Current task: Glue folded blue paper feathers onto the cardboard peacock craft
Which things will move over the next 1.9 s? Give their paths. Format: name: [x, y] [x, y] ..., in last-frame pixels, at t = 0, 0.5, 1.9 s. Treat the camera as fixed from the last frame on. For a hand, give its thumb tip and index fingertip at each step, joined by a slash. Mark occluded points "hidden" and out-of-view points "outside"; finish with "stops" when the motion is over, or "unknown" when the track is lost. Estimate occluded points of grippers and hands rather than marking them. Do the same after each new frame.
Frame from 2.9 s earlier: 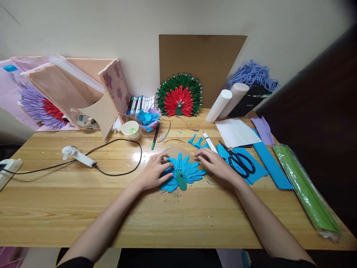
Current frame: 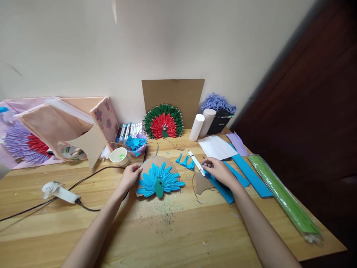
curved blue paper offcut: [185, 162] [186, 162] [194, 163]
left hand: [145, 167]/[146, 168] [180, 162]/[178, 159] [198, 165]/[191, 164]

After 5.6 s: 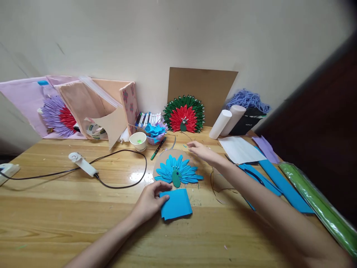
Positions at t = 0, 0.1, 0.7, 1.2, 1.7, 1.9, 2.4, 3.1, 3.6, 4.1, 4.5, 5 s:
blue paper peacock on round cardboard: [176, 170] [175, 171] [195, 153] stops
black and teal marker pen: [158, 147] [158, 147] [158, 147] [157, 151] [203, 171] [187, 172] [187, 179] [229, 199] [210, 204] [213, 195] [211, 188] [209, 190]
small green marker cap: [153, 156] [153, 156] [153, 156] [153, 157] hidden hidden hidden [159, 169] [160, 164] stops
folded blue paper rectangle: [176, 204] [176, 205] [177, 189] [174, 184] stops
left hand: [171, 198]/[172, 190] [170, 197]/[172, 189] [169, 184]/[173, 186] [182, 217]/[190, 194] [177, 199]/[183, 184] [179, 195]/[181, 191] [171, 193]/[173, 195] [159, 171]/[158, 173] [185, 207]/[187, 190] [185, 212]/[190, 189] [184, 219]/[190, 191] [185, 220]/[191, 193]
right hand: [184, 150]/[182, 150] [184, 150]/[185, 154] [203, 139]/[204, 141] [161, 148]/[159, 151] [191, 165]/[185, 163] [185, 182]/[179, 164] [183, 195]/[193, 172] [202, 184]/[196, 183] [192, 190]/[184, 190] [190, 183]/[188, 179] [189, 185]/[188, 182] [189, 186]/[189, 184]

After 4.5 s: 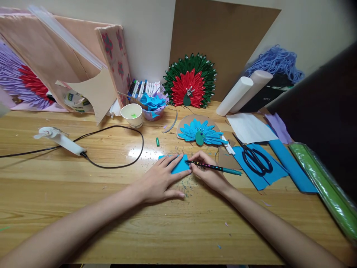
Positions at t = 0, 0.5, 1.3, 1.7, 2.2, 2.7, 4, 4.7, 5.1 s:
black and teal marker pen: [215, 167] [213, 170] [217, 171] [217, 168] [213, 172] [210, 175] [215, 168] [218, 174] [212, 171]
left hand: [185, 200]/[192, 171] [186, 201]/[193, 173] [185, 204]/[194, 175] [185, 205]/[194, 176] [183, 194]/[185, 162] [180, 177]/[186, 160] [175, 173]/[187, 160] stops
right hand: [191, 164]/[190, 162] [191, 165]/[191, 164] [195, 171]/[198, 174] [193, 166]/[194, 167] [191, 165]/[190, 164] [189, 169]/[188, 167] [193, 164]/[194, 165] [194, 174]/[197, 177] [190, 164]/[189, 164]

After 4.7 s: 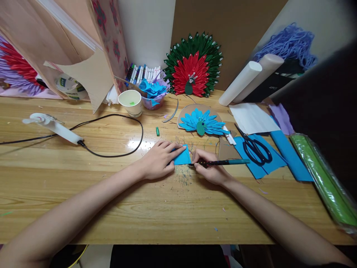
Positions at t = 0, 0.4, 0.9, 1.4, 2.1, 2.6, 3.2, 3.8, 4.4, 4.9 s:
black and teal marker pen: [219, 162] [214, 159] [216, 166] [205, 159] [205, 163] [207, 163] [203, 163] [199, 166] [204, 164] [202, 162]
left hand: [176, 162]/[188, 149] [174, 164]/[188, 148] [175, 163]/[187, 148] [159, 169]/[178, 154] [160, 167]/[174, 154] [161, 169]/[174, 154] [159, 169]/[175, 154] stops
right hand: [194, 163]/[197, 166] [190, 154]/[190, 153] [188, 161]/[188, 160] [182, 157]/[182, 154] [183, 157]/[184, 159] [184, 159]/[186, 161] [181, 156]/[181, 156] [178, 159]/[178, 158] [182, 166]/[184, 167] [180, 155]/[181, 156]

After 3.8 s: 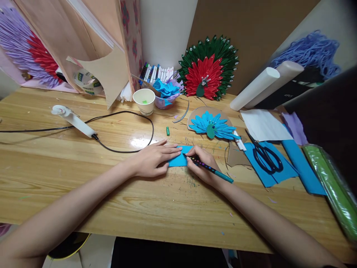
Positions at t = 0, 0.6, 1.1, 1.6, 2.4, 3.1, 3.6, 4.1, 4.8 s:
black and teal marker pen: [210, 168] [215, 166] [213, 165] [219, 165] [214, 156] [201, 163] [201, 163] [202, 163] [208, 162]
right hand: [188, 159]/[188, 158] [191, 166]/[194, 168] [190, 156]/[191, 157] [195, 162]/[199, 165] [189, 147]/[188, 145] [180, 160]/[179, 160] [179, 162]/[178, 164] [181, 156]/[180, 157] [184, 162]/[188, 167]

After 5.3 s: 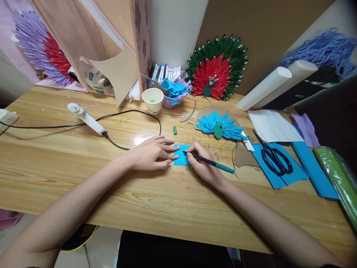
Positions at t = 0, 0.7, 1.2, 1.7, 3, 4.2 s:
black and teal marker pen: [210, 162] [209, 163] [210, 161] [213, 158] [219, 153] [218, 151]
small green marker cap: [175, 130] [175, 130] [175, 130] [175, 130] [175, 130] [191, 143]
left hand: [170, 163]/[179, 160] [169, 162]/[179, 160] [169, 163]/[178, 161] [170, 162]/[179, 161] [174, 152]/[181, 155] [190, 145]/[186, 142]
right hand: [188, 154]/[187, 155] [186, 160]/[186, 163] [186, 161]/[186, 163] [188, 156]/[188, 158] [193, 152]/[194, 156] [198, 144]/[197, 149]

